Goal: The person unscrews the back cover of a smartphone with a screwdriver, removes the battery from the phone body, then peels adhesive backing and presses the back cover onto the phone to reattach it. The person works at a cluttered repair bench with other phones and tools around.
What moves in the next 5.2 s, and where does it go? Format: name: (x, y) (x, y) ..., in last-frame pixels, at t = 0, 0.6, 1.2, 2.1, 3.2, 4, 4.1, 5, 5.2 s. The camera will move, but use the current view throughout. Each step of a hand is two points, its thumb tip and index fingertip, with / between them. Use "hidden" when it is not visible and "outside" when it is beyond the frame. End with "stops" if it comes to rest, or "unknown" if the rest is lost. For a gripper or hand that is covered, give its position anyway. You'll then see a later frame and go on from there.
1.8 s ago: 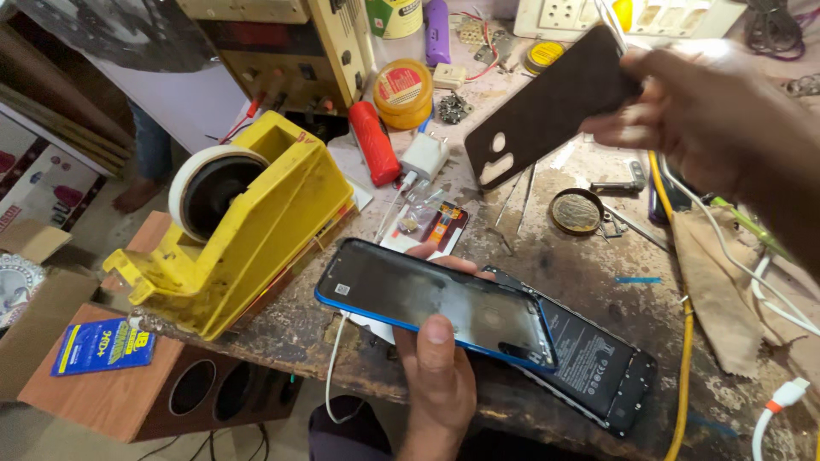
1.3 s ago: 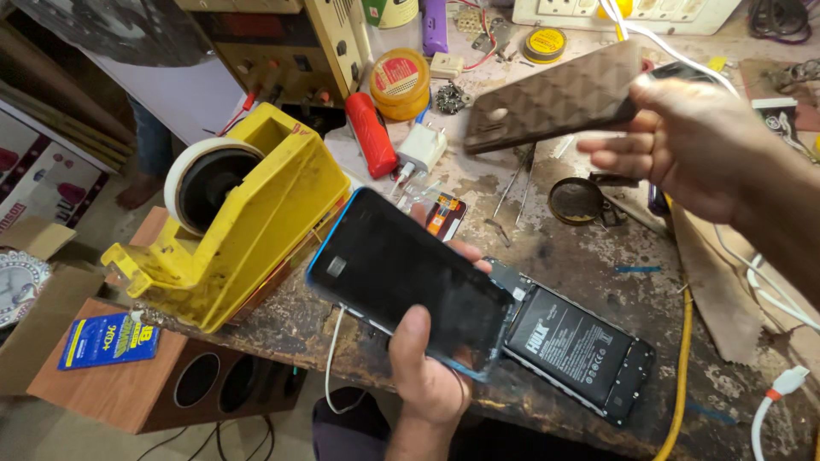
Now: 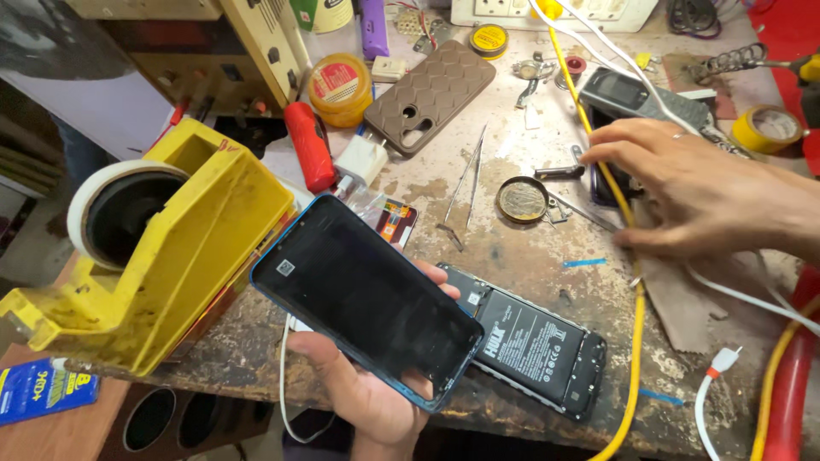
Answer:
blue phone back cover: (368, 302) (366, 301) (369, 301) (376, 299) (299, 379) outside outside (291, 403) (303, 409)
open phone body with battery: (523, 341) (523, 341) (523, 341) (523, 341) (600, 242) (568, 340) stops
phone display panel with flex cable: (388, 222) (388, 222) (388, 222) (388, 222) (388, 222) (388, 222) (365, 279) (465, 152) (506, 153)
grey keypad phone: (638, 100) (638, 100) (659, 99) (694, 90) (661, 119) stops
left hand: (282, 345)/(378, 244) (286, 340)/(375, 245) (293, 338)/(383, 246) (297, 337)/(375, 238) outside/(276, 308) (229, 445)/(283, 437) outside/(257, 459) outside/(320, 320) outside/(322, 330)
right hand: (619, 245)/(583, 156) (686, 199)/(646, 150) (693, 183)/(682, 164) (714, 116)/(718, 84) (640, 304)/(606, 226) (409, 271)/(345, 233) (414, 279)/(346, 227) (505, 163)/(500, 121) (521, 150)/(526, 120)

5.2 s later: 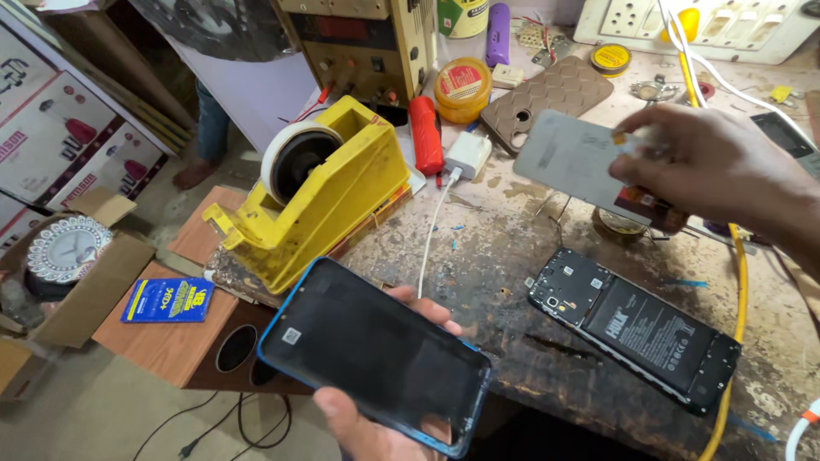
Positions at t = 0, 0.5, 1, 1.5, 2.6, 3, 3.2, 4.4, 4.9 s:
blue phone back cover: (374, 356) (518, 340) (540, 322) (475, 346) (454, 252) (425, 270) (394, 307) (403, 349) (474, 279)
phone display panel with flex cable: (598, 170) (573, 226) (613, 250) hidden hidden hidden hidden hidden hidden
left hand: (315, 401)/(398, 297) (512, 336)/(540, 282) (527, 314)/(573, 255) (464, 360)/(518, 298) (457, 255)/(476, 207) (426, 276)/(422, 214) (398, 314)/(382, 246) (414, 361)/(391, 289) (448, 299)/(490, 236)
right hand: (616, 169)/(626, 141) (616, 222)/(605, 211) (717, 217)/(732, 171) (814, 432)/(760, 392) (655, 418)/(642, 384) (641, 374)/(633, 355) (654, 381)/(646, 364) (491, 225)/(488, 213) (560, 229)/(554, 209)

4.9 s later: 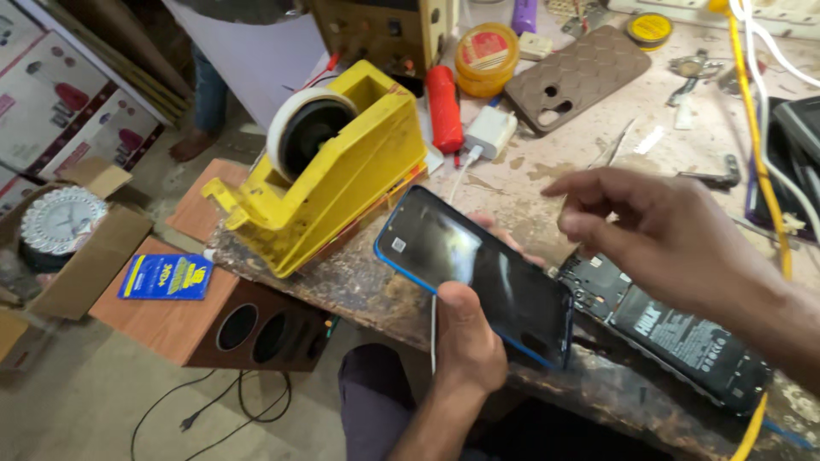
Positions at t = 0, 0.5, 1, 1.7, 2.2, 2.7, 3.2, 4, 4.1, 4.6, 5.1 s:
blue phone back cover: (474, 275) (488, 311) (493, 297) (611, 328) (568, 317) (580, 347) (591, 366) (587, 356) (588, 356) (594, 355) (592, 348)
left hand: (446, 299)/(493, 228) (473, 336)/(493, 255) (492, 345)/(494, 238) (597, 402)/(617, 323) (658, 379)/(604, 269) outside/(593, 282) outside/(598, 276) (713, 451)/(618, 273) (695, 439)/(614, 277) (692, 441)/(620, 286) (725, 447)/(620, 274)
right hand: (567, 223)/(561, 200) (586, 280)/(569, 274) (591, 277)/(589, 251) (652, 276)/(658, 269) (589, 273)/(576, 230) (566, 302)/(559, 240) (562, 314)/(542, 256) (566, 309)/(547, 255) (571, 312)/(554, 256) (563, 311)/(552, 284) (572, 311)/(556, 284)

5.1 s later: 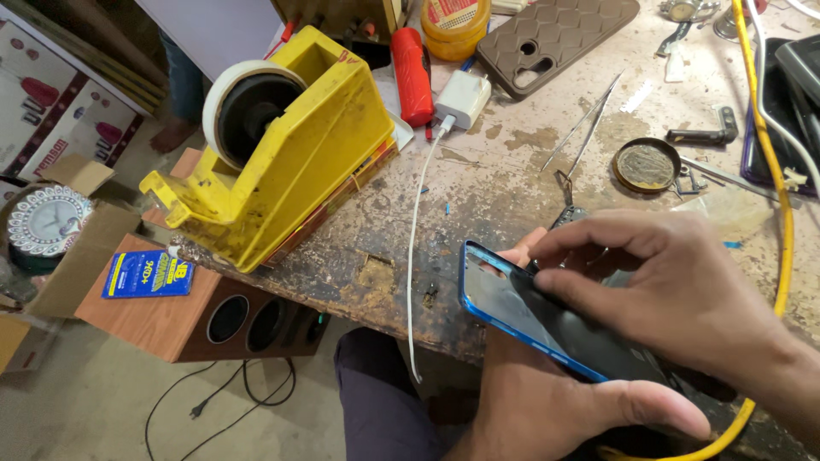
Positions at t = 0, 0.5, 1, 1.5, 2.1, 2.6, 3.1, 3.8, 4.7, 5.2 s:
blue phone back cover: (570, 327) (571, 334) (540, 329) (501, 335) (496, 332) (569, 339) (451, 360) (387, 390) (407, 363) (425, 333)
yellow tape dispenser: (283, 151) (283, 151) (283, 151) (283, 151) (283, 151) (283, 151) (283, 151) (320, 139) (292, 157) (280, 158)
left hand: (711, 436)/(604, 242) (684, 426)/(583, 258) (624, 394)/(537, 247) (526, 340)/(486, 290) (532, 328)/(499, 305) (619, 412)/(468, 255) (464, 410)/(346, 284) (401, 444)/(280, 283) (415, 434)/(285, 276) (451, 401)/(287, 273)
right hand: (556, 284)/(539, 255) (578, 223)/(564, 204) (554, 283)/(553, 255) (549, 367)/(577, 346) (559, 347)/(588, 325) (532, 262)/(548, 273) (471, 226)/(507, 249) (352, 54)/(344, 28) (372, 226)/(354, 181) (339, 145)/(354, 158)

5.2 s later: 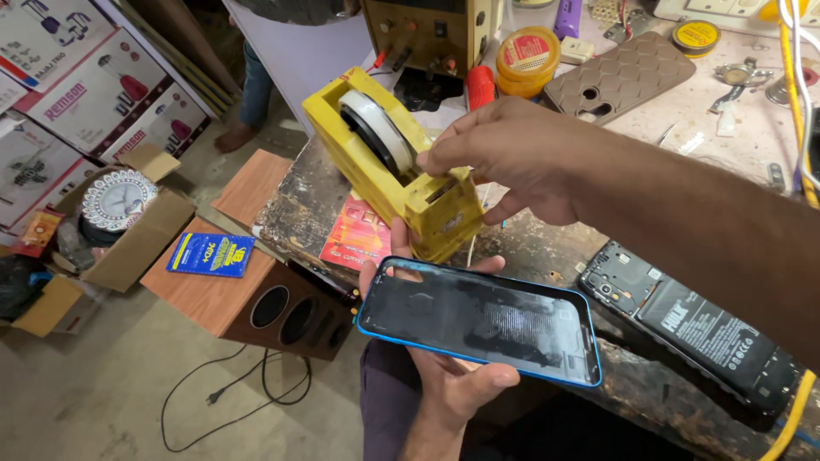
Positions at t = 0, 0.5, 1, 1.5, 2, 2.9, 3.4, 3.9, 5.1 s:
blue phone back cover: (478, 321) (482, 311) (481, 313) (477, 312) (538, 381) (539, 373) (542, 373) (544, 373) (551, 376)
left hand: (501, 374)/(359, 258) (511, 360)/(371, 249) (508, 360)/(369, 248) (511, 363)/(367, 243) (564, 455)/(427, 284) (569, 437)/(437, 286) (574, 440)/(439, 289) (574, 445)/(444, 288) (590, 452)/(462, 287)
right hand: (421, 156)/(428, 170) (468, 177)/(461, 182) (451, 187)/(461, 198) (468, 199)/(473, 203) (512, 311)/(503, 318) (523, 326)/(517, 310) (534, 331)/(521, 313) (540, 327)/(526, 306) (534, 321)/(533, 308)

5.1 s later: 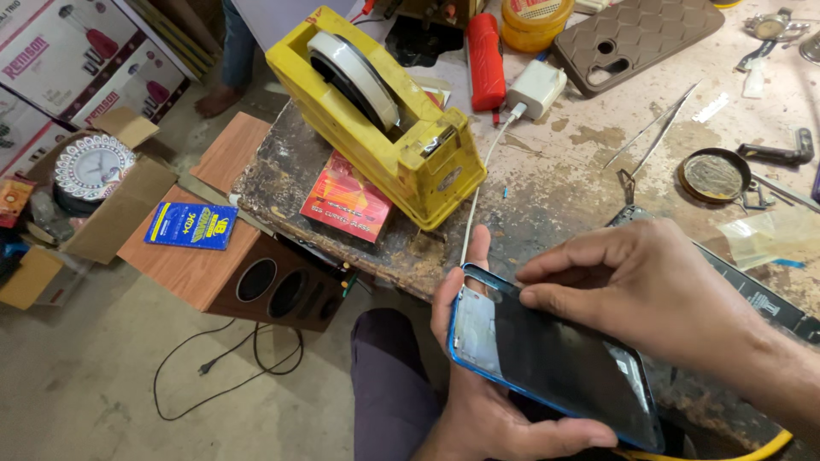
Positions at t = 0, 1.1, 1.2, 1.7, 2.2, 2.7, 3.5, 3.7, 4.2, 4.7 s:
left hand: (595, 442)/(458, 262) (593, 438)/(451, 262) (590, 437)/(452, 261) (583, 425)/(450, 258) (588, 425)/(455, 251) (591, 426)/(455, 254) (603, 434)/(462, 262) (598, 440)/(460, 264) (594, 431)/(463, 262) (596, 439)/(464, 259)
right hand: (533, 297)/(532, 284) (535, 295)/(526, 278) (537, 298)/(525, 279) (556, 281)/(539, 273) (549, 306)/(531, 291) (547, 306)/(534, 286) (536, 300)/(535, 286) (539, 302)/(526, 284) (538, 301)/(522, 277) (539, 285)/(528, 286)

